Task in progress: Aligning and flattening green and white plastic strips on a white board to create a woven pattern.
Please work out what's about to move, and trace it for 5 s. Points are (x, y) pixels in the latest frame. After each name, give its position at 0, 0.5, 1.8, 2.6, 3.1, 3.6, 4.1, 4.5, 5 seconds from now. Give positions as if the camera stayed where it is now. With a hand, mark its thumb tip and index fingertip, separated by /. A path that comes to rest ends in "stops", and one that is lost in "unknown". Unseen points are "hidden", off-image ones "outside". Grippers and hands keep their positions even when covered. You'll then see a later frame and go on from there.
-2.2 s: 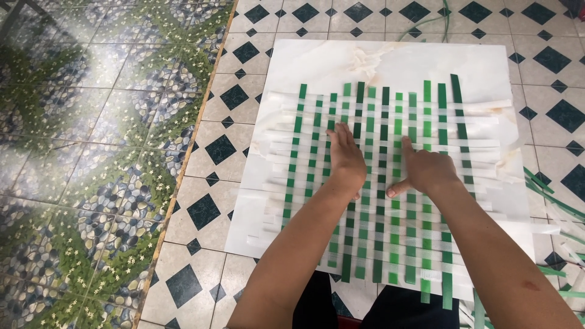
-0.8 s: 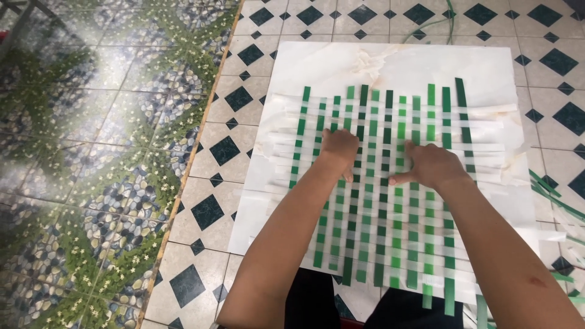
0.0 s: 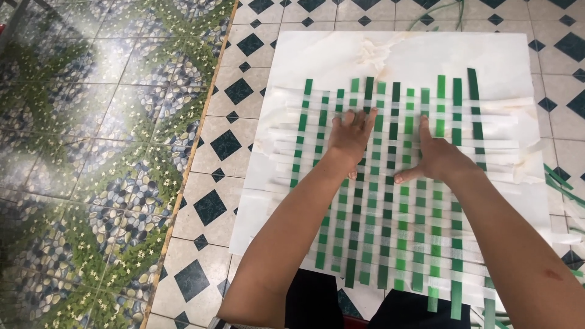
left hand: (348, 155)/(375, 106) (354, 152)/(375, 113) (357, 149)/(371, 131) (362, 160)/(367, 128) (369, 127)/(360, 113) (371, 130)/(345, 103) stops
right hand: (390, 187)/(425, 124) (390, 188)/(420, 124) (396, 182)/(418, 135) (394, 156)/(418, 133) (403, 131)/(427, 113) (387, 145)/(401, 131) (389, 141)/(400, 134) (390, 140)/(401, 134) (384, 146)/(388, 129)

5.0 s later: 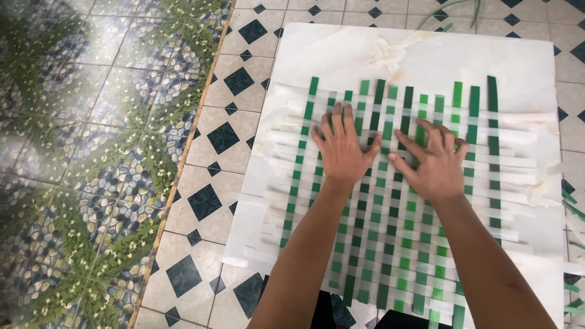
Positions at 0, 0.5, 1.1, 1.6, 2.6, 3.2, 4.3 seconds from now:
left hand: (379, 139)/(348, 106) (367, 131)/(327, 109) (373, 132)/(332, 107) (377, 135)/(334, 107) (376, 135)/(331, 109) (381, 140)/(333, 113) (381, 136)/(336, 112)
right hand: (391, 155)/(397, 137) (391, 155)/(392, 141) (388, 156)/(396, 138) (394, 151)/(397, 142) (395, 150)/(400, 140) (469, 136)/(469, 129) (519, 169)/(509, 195)

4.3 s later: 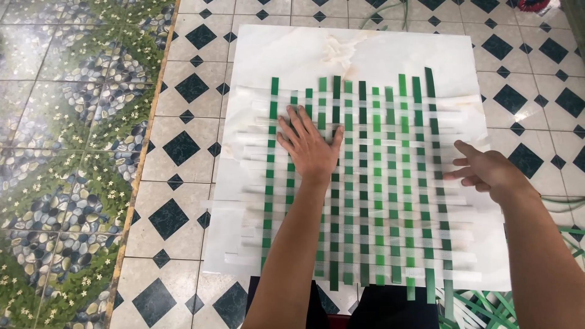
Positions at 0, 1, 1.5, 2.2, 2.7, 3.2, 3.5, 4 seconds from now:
left hand: (342, 126)/(298, 108) (352, 136)/(324, 107) (351, 133)/(324, 101) (352, 134)/(323, 108) (348, 135)/(326, 107) (344, 133)/(327, 115) (343, 135)/(328, 113) (351, 136)/(335, 102)
right hand: (459, 142)/(454, 165) (376, 135)/(391, 113) (363, 138)/(386, 110) (364, 138)/(384, 116) (363, 138)/(383, 116) (365, 135)/(384, 121) (363, 139)/(384, 116) (358, 137)/(390, 99)

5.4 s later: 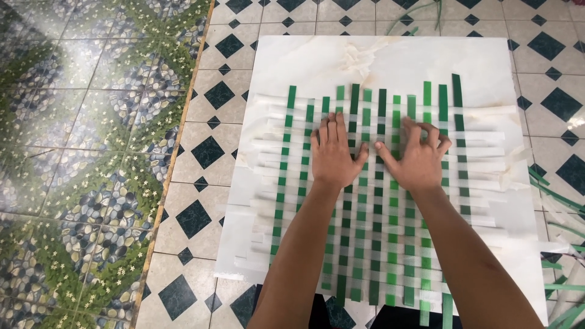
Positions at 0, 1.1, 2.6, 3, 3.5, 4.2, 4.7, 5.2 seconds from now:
left hand: (366, 147)/(340, 114) (357, 133)/(341, 117) stops

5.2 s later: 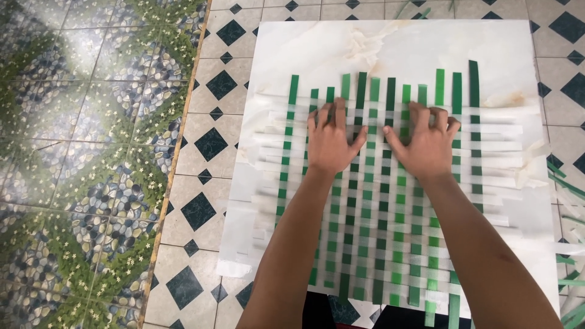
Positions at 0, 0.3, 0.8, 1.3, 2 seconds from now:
woven mat of green and white plastic strips: (379, 182) (379, 182) (378, 182) (378, 185) (379, 209)
left hand: (366, 128)/(340, 99) (367, 128)/(342, 100) (366, 129)/(342, 99) (364, 128)/(345, 100) (344, 277)/(320, 225)
right hand: (387, 128)/(412, 107) (387, 127)/(412, 108) (384, 128)/(412, 107) (440, 110)/(454, 101) (390, 286)/(416, 244)

